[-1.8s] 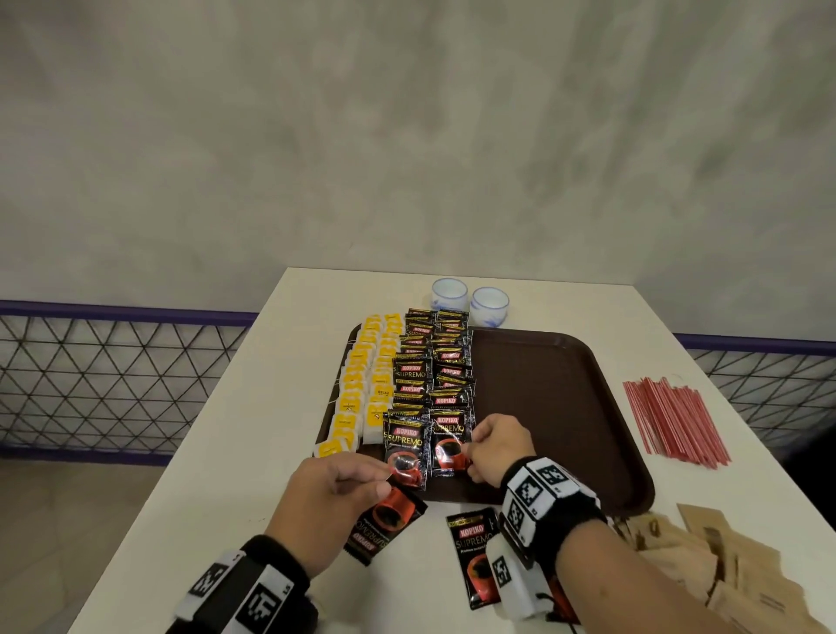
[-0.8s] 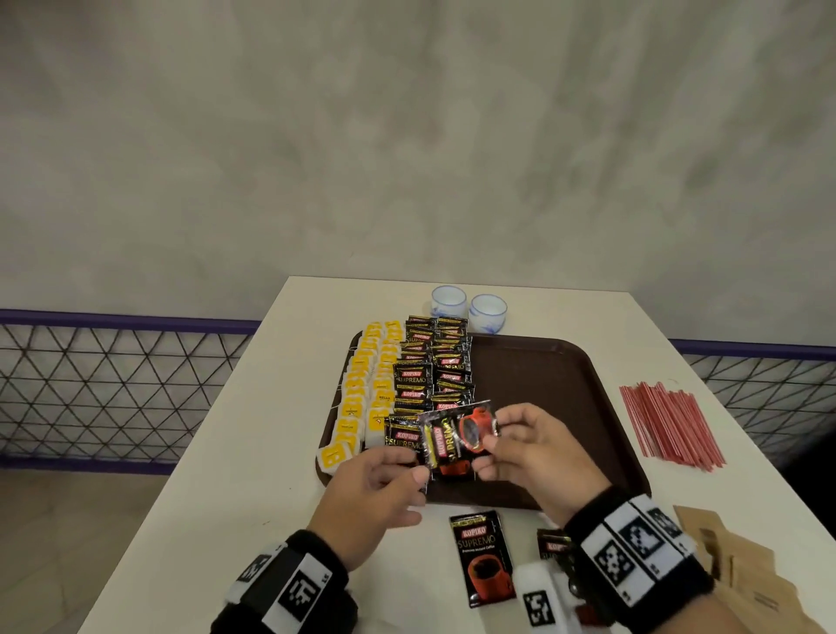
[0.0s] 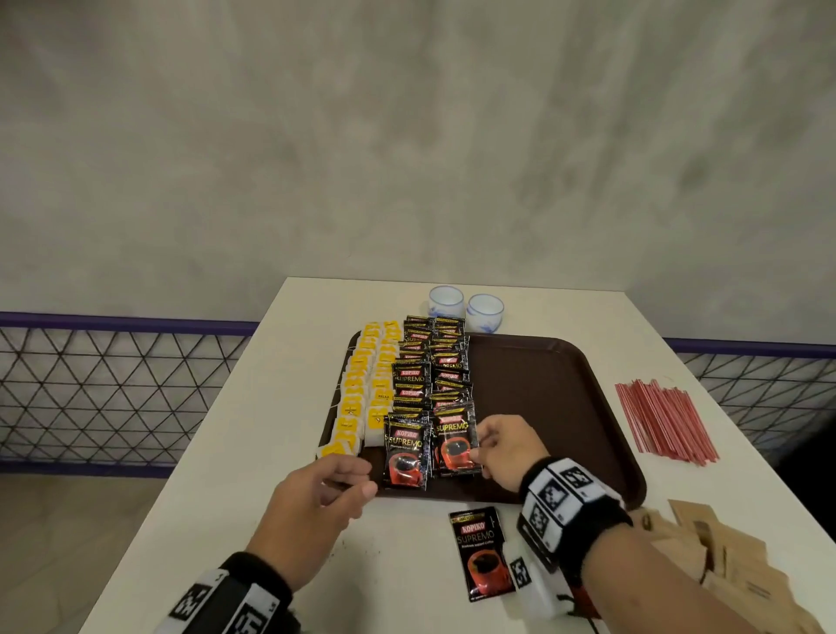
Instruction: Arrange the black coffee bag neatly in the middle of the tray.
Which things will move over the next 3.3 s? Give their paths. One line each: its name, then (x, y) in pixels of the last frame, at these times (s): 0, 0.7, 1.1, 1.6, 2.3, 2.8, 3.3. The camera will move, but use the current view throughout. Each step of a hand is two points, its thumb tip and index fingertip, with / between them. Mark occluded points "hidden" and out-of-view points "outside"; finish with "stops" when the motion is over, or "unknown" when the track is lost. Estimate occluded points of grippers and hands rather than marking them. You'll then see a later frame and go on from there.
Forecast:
black coffee bag: (482, 553) (482, 553) (500, 561) (414, 495) (399, 454) (397, 454) (402, 460)
black coffee bag: (562, 556) (562, 556) (566, 577) (588, 575) (533, 480) (460, 449) (493, 442)
black coffee bag: hidden (609, 562) (590, 542) (555, 517) (505, 481) (440, 457) (447, 461)
left hand: (371, 485)/(372, 472) (433, 492)/(436, 474) (515, 569)/(487, 497) (411, 469)/(430, 456) (413, 442)/(412, 395) (386, 452)/(384, 421) (426, 467)/(424, 439)
right hand: (472, 454)/(474, 447) (604, 499)/(618, 500) (552, 567)/(595, 535) (581, 551)/(587, 537) (542, 476)/(552, 469) (467, 438)/(477, 435) (500, 432)/(509, 430)

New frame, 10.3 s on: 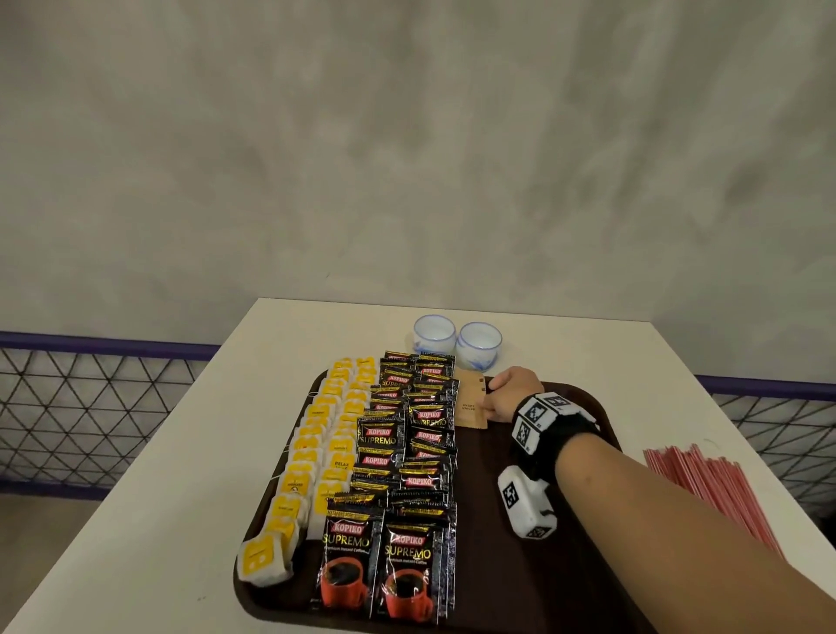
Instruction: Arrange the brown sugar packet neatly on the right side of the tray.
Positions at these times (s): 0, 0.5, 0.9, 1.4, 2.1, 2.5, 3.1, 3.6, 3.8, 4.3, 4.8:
brown sugar packet: hidden hidden (736, 612) outside (760, 627) (500, 424) (477, 423) (489, 432) (489, 432) hidden hidden
brown sugar packet: hidden hidden hidden hidden hidden outside (457, 616) (493, 558) (496, 526) (473, 426) (472, 428)
brown sugar packet: hidden hidden hidden hidden hidden hidden (445, 606) (469, 563) (453, 552) (422, 578) (431, 574)
brown sugar packet: hidden hidden hidden hidden outside (438, 619) (417, 566) (431, 528) (411, 523) (380, 548) (392, 545)

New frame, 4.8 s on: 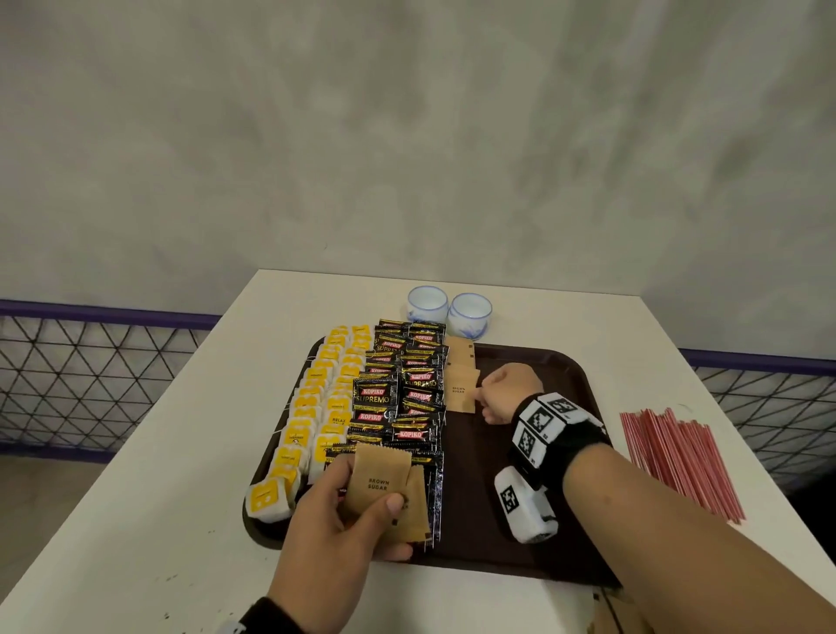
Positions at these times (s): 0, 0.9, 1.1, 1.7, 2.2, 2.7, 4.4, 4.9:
brown sugar packet: (413, 506) (489, 400) (466, 398) hidden hidden hidden hidden hidden
brown sugar packet: (379, 481) (390, 482) (386, 487) (416, 470) (487, 408) (460, 404) hidden hidden
brown sugar packet: hidden hidden hidden hidden hidden hidden (427, 545) (498, 446)
left hand: (401, 499)/(394, 463) (399, 482)/(407, 472) (395, 485)/(401, 471) (421, 478)/(411, 466) (426, 573)/(464, 623) outside/(482, 620) (411, 506)/(425, 497) (478, 596)/(475, 572)
right hand: (476, 393)/(477, 392) (504, 401)/(507, 399) (486, 395)/(485, 396) (441, 422)/(440, 422) (489, 417)/(502, 410) (460, 408)/(479, 408) (447, 423)/(459, 417) (506, 446)/(510, 452)

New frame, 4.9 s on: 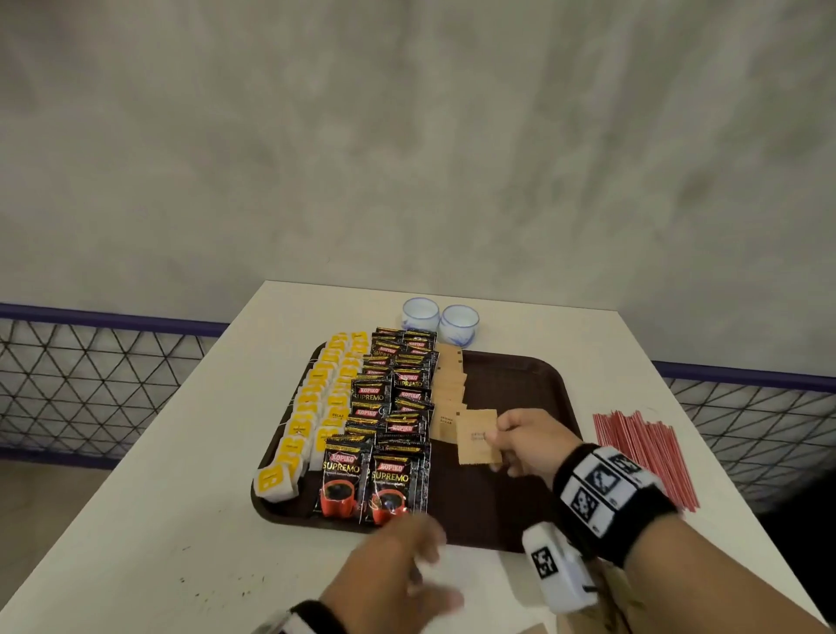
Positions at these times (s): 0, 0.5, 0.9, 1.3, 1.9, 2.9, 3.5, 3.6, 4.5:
brown sugar packet: (478, 437) (448, 425) (446, 427) (446, 427) hidden hidden hidden hidden hidden
brown sugar packet: hidden hidden (435, 574) (480, 472) (449, 429) hidden hidden hidden hidden
brown sugar packet: hidden hidden hidden (397, 511) (377, 517) (465, 454) (446, 442) stops
brown sugar packet: hidden hidden hidden hidden hidden hidden (469, 630) (457, 606) (595, 524)
left hand: (455, 557)/(453, 537) outside/(383, 609) (422, 556)/(431, 524) (421, 519)/(418, 494) (387, 511)/(395, 496) (505, 614)/(484, 571) (461, 580)/(459, 576) (442, 569)/(454, 579) outside/(538, 632)
right hand: (486, 437)/(488, 441) (459, 429)/(462, 432) (446, 432)/(455, 431) (499, 475)/(492, 476) (456, 443)/(463, 440) (474, 459)/(487, 438) (442, 441)/(464, 437) (453, 430)/(469, 430) (600, 538)/(588, 519)

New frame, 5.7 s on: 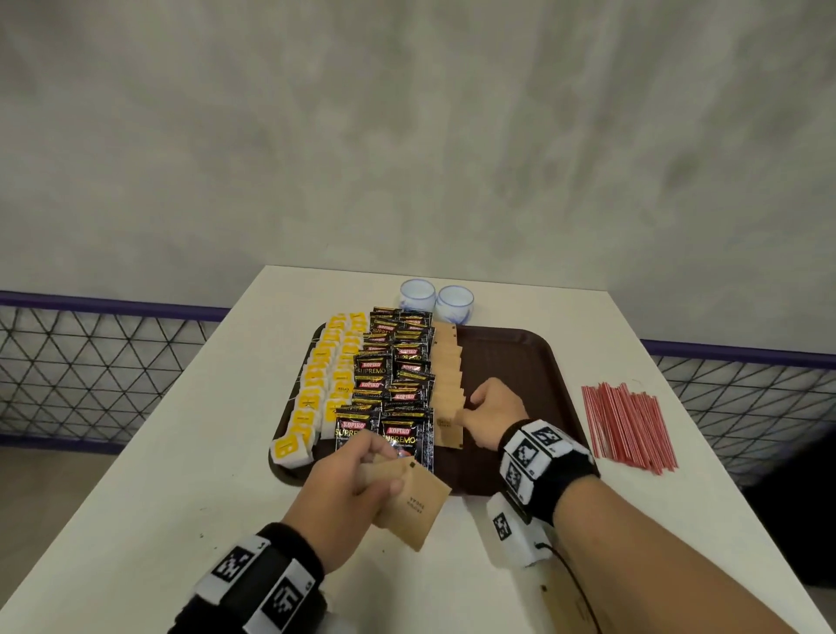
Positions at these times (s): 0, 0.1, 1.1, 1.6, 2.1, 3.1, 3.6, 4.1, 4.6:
brown sugar packet: (414, 503) (419, 498) (450, 430) (449, 435) (449, 435) hidden hidden hidden hidden
brown sugar packet: hidden hidden hidden (430, 466) (476, 429) (450, 444) (444, 443) hidden hidden
brown sugar packet: hidden hidden (374, 485) (400, 463) (392, 458) (406, 462) (472, 439) (449, 449) (454, 459)
left hand: (396, 480)/(397, 464) (400, 475)/(402, 458) (380, 487)/(383, 468) (410, 471)/(412, 440) (403, 462)/(399, 444) (411, 467)/(396, 434) (414, 466)/(405, 451) (396, 471)/(391, 460) outside/(602, 560)
right hand: (450, 413)/(467, 402) (433, 416)/(447, 418) (456, 410)/(448, 406) (443, 408)/(442, 401) (488, 436)/(487, 430) (446, 422)/(458, 422) (482, 459)/(490, 444) (456, 450)/(471, 433) (716, 632)/(731, 580)

